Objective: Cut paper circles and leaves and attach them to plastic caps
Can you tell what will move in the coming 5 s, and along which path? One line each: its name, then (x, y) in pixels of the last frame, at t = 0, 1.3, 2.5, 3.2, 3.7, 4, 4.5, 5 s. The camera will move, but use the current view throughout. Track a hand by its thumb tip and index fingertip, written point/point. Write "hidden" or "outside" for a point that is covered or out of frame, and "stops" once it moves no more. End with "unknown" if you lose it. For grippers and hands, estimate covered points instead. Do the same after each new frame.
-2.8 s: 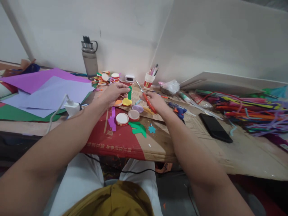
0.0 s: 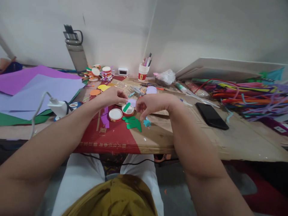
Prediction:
bunch of green paper leaves: (132, 122) (131, 86) (131, 86) (131, 87) (128, 86) (129, 87) (131, 87) (122, 81)
left hand: (128, 103)/(128, 101) (132, 92)/(127, 97) (132, 91)/(128, 93) (131, 86)/(128, 95) (131, 89)/(127, 95) (132, 90)/(130, 95) (132, 90)/(131, 95) (125, 85)/(122, 85)
right hand: (141, 120)/(138, 113) (130, 93)/(130, 86) (130, 84)/(128, 82) (130, 86)/(134, 88) (133, 77)/(129, 87) (128, 89)/(127, 88) (130, 89)/(129, 88) (132, 107)/(133, 104)

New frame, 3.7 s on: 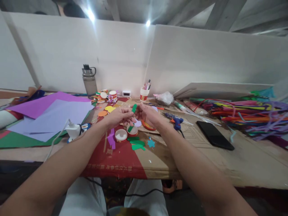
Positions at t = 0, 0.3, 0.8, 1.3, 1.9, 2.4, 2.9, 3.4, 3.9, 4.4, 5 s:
bunch of green paper leaves: (134, 109) (135, 110) (137, 110) (129, 104) (128, 104) (129, 104) (130, 105) (136, 111) (135, 110) stops
left hand: (137, 112)/(133, 116) (137, 112)/(135, 115) (137, 112)/(136, 116) (131, 107)/(129, 107) (131, 106)/(128, 107) (131, 107)/(129, 107) (133, 107)/(132, 106) (138, 113)/(138, 114) (135, 111)/(136, 112) (137, 112)/(136, 112) (138, 114)/(136, 113)
right hand: (138, 102)/(135, 109) (134, 111)/(133, 110) (136, 112)/(135, 110) (138, 127)/(139, 124) (142, 145)/(138, 141) (141, 146)/(139, 146) (135, 117)/(137, 115) (134, 109)/(141, 110) (134, 108)/(140, 110) (135, 110)/(138, 109) (134, 111)/(138, 110)

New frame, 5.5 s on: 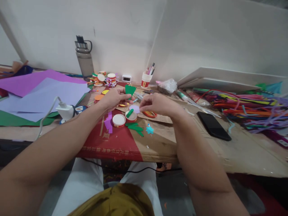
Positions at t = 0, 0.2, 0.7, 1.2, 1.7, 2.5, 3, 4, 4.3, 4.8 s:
left hand: (134, 96)/(131, 95) (132, 95)/(131, 94) (132, 95)/(132, 93) (132, 94)/(133, 92) (135, 96)/(136, 94) (137, 99)/(137, 97) (135, 97)/(136, 95) (137, 97)/(135, 95) stops
right hand: (140, 110)/(141, 111) (142, 125)/(142, 124) (142, 130)/(140, 128) (140, 119)/(140, 123) (138, 95)/(138, 97) (136, 92)/(138, 96) (137, 93)/(135, 91) (137, 88)/(140, 92) (139, 87)/(140, 92) (140, 84)/(138, 90)

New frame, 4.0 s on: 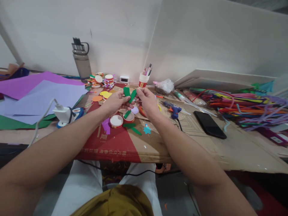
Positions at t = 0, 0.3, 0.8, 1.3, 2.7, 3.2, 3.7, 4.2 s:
left hand: (134, 98)/(132, 96) (133, 98)/(132, 96) (131, 95)/(131, 95) (130, 95)/(129, 94) (132, 97)/(132, 96) (128, 94)/(128, 94) stops

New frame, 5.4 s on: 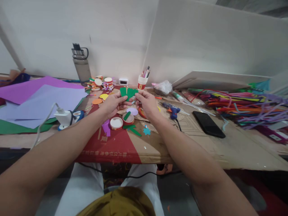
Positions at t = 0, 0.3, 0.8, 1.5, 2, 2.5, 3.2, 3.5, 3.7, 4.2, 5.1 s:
bunch of green paper leaves: (129, 93) (126, 90) (124, 89) (124, 89) (125, 89) (127, 91) (126, 92) (128, 92) (129, 95) (125, 93) (125, 92)
green paper leaf: (129, 127) (129, 127) (129, 127) (132, 111) (133, 102) (135, 97) (127, 133) stops
small stack of green paper leaves: hidden hidden hidden hidden hidden hidden hidden hidden hidden (136, 99) (140, 124)
left hand: (129, 97)/(129, 96) (125, 94)/(126, 93) (124, 92)/(125, 92) (124, 92)/(125, 91) (124, 93)/(125, 93) (126, 95)/(128, 95) (126, 96)/(127, 95) (128, 97)/(128, 96) (131, 99)/(131, 98) (126, 96)/(127, 96) (127, 96)/(128, 95)
right hand: (134, 92)/(136, 96) (131, 98)/(134, 100) (134, 129)/(134, 128) (133, 113)/(135, 112) (134, 104)/(135, 104) (135, 98)/(137, 97) (130, 129)/(131, 130) (133, 96)/(134, 97) (134, 96)/(133, 99) (136, 99)/(138, 102) (141, 120)/(146, 121)

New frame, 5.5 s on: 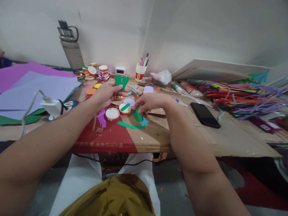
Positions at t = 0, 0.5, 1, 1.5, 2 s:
bunch of green paper leaves: (122, 82) (125, 84) (127, 85) stops
left hand: (124, 86)/(125, 86) (128, 89)/(128, 89) (129, 92)/(129, 92) (129, 92)/(129, 91) (128, 90)/(129, 91)
right hand: (139, 114)/(136, 112) (129, 91)/(131, 92) (129, 89)/(131, 90) (130, 85)/(132, 89) (131, 86)/(132, 89)

